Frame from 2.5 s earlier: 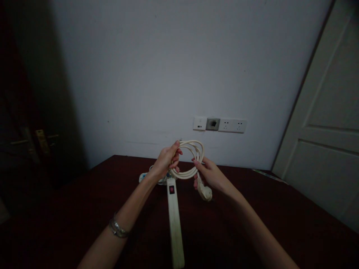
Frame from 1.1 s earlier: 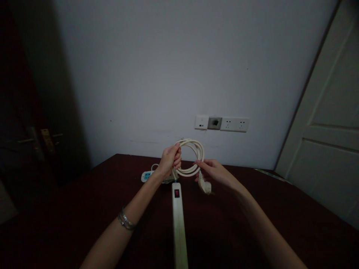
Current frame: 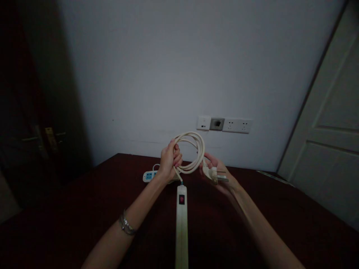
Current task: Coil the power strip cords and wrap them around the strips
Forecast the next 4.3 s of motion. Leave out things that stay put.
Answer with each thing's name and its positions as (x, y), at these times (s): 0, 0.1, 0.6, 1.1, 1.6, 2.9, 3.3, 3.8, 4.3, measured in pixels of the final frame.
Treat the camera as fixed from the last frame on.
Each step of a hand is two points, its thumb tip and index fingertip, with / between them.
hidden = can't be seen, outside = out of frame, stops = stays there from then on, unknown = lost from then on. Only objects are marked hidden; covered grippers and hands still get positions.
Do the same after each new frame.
large cream power strip with cord: (182, 223) (183, 222) (184, 224) (183, 225) (184, 224) (185, 230) (180, 229) (177, 228) (176, 241)
left hand: (176, 139)/(178, 148) (176, 139)/(179, 149) (179, 141)/(182, 150) (175, 139)/(182, 149) (180, 143)/(185, 146) (184, 142)/(190, 149) (181, 144)/(186, 148) (177, 140)/(186, 154) (178, 143)/(190, 161)
right hand: (202, 167)/(199, 155) (202, 168)/(194, 159) (205, 172)/(196, 170) (201, 161)/(196, 161) (200, 156)/(196, 155) (203, 160)/(204, 153) (206, 177)/(197, 160) (201, 186)/(195, 170) (208, 184)/(199, 172)

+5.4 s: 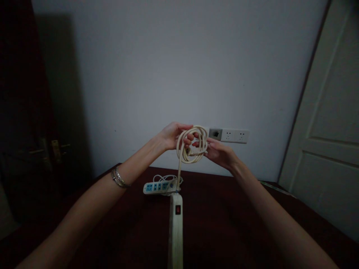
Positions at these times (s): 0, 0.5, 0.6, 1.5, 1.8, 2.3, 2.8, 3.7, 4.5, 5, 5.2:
large cream power strip with cord: (176, 229) (176, 230) (176, 231) (180, 241) (180, 240) (174, 239) (172, 237) (173, 235) (173, 236) (177, 207) (189, 199)
left hand: (193, 128)/(197, 133) (201, 132)/(204, 141) (200, 131)/(203, 141) (176, 214)/(192, 194) (197, 196)/(195, 189) (183, 165)/(180, 169) (183, 166)/(187, 171) (187, 174)/(188, 176) (178, 178)/(186, 183) (183, 191)/(182, 182) (187, 181)/(184, 176)
right hand: (209, 146)/(197, 140) (198, 126)/(201, 146) (197, 126)/(200, 144) (219, 138)/(218, 151) (219, 142)/(218, 152) (214, 157)/(210, 162) (203, 170)/(195, 168) (194, 180)/(195, 191) (200, 175)/(202, 187) (208, 170)/(207, 180) (209, 170)/(207, 181)

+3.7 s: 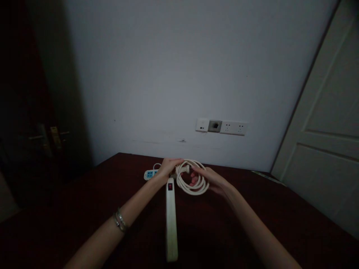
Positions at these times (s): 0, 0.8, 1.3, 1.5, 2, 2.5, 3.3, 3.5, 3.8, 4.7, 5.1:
large cream power strip with cord: (171, 214) (171, 214) (175, 191) (186, 183) (197, 182) (190, 168) (184, 166) (181, 164) (190, 168) (192, 179) (189, 178)
left hand: (185, 161)/(186, 163) (177, 164)/(185, 169) (181, 176)/(180, 169) (185, 168)/(182, 163) (193, 169)/(190, 162) (183, 163)/(181, 158) (179, 166)/(176, 163) (176, 166)/(173, 163) (186, 172)/(180, 168) (197, 178)/(192, 168) (190, 174)/(188, 169)
right hand: (192, 166)/(192, 177) (198, 162)/(199, 173) (206, 158)/(204, 167) (206, 157)/(204, 167) (208, 159)/(203, 167) (198, 164)/(198, 163) unknown

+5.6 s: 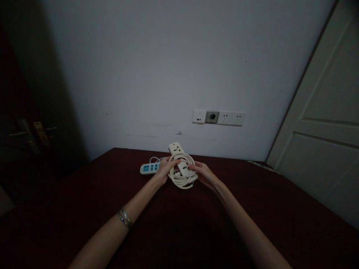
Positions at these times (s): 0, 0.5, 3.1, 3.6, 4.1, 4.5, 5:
large cream power strip with cord: (182, 165) (178, 164) hidden hidden (266, 179) (271, 185) (271, 185)
left hand: (181, 161)/(181, 158) (176, 160)/(177, 159) (179, 164)/(178, 161) (179, 164)/(178, 161) (179, 164)/(179, 161) (170, 159)/(170, 155) (153, 181)/(153, 160)

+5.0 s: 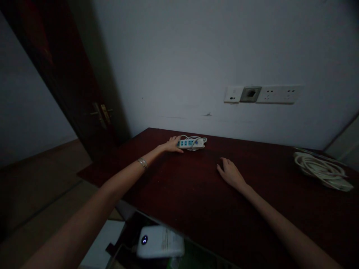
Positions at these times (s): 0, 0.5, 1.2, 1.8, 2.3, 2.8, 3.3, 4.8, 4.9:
small white power strip with blue sockets and cord: (188, 143) (189, 145) (189, 144) (190, 144) (192, 143) (194, 141) (213, 126) (223, 143) (223, 143)
left hand: (183, 153)/(182, 136) (187, 153)/(185, 139) (186, 150)/(185, 141) (186, 149)/(186, 141) (191, 153)/(196, 139) (194, 151)/(195, 138) (217, 133)/(210, 124) (215, 129)/(213, 134) (213, 131)/(212, 136)
right hand: (218, 165)/(220, 160) (219, 166)/(220, 161) (219, 167)/(219, 162) (219, 167)/(218, 163) (219, 166)/(218, 163) (219, 167)/(218, 163) (221, 132)/(222, 130) (218, 146)/(217, 134) (218, 146)/(216, 135)

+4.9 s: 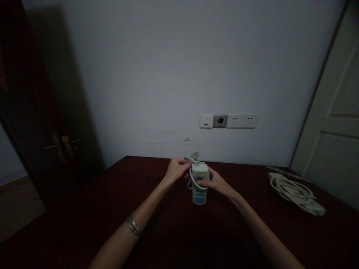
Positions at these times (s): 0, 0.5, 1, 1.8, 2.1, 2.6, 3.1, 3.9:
left hand: (192, 163)/(191, 169) (192, 164)/(193, 167) (192, 163)/(193, 165) (191, 169)/(193, 167) (193, 169)/(193, 171) (187, 175)/(188, 174) (194, 166)/(191, 157) (190, 173)/(193, 163)
right hand: (198, 182)/(196, 167) (198, 179)/(196, 166) (198, 177)/(200, 161) (203, 166)/(205, 162) (205, 165)/(205, 160) (205, 166)/(205, 157) (206, 166)/(203, 156) (205, 168)/(201, 158)

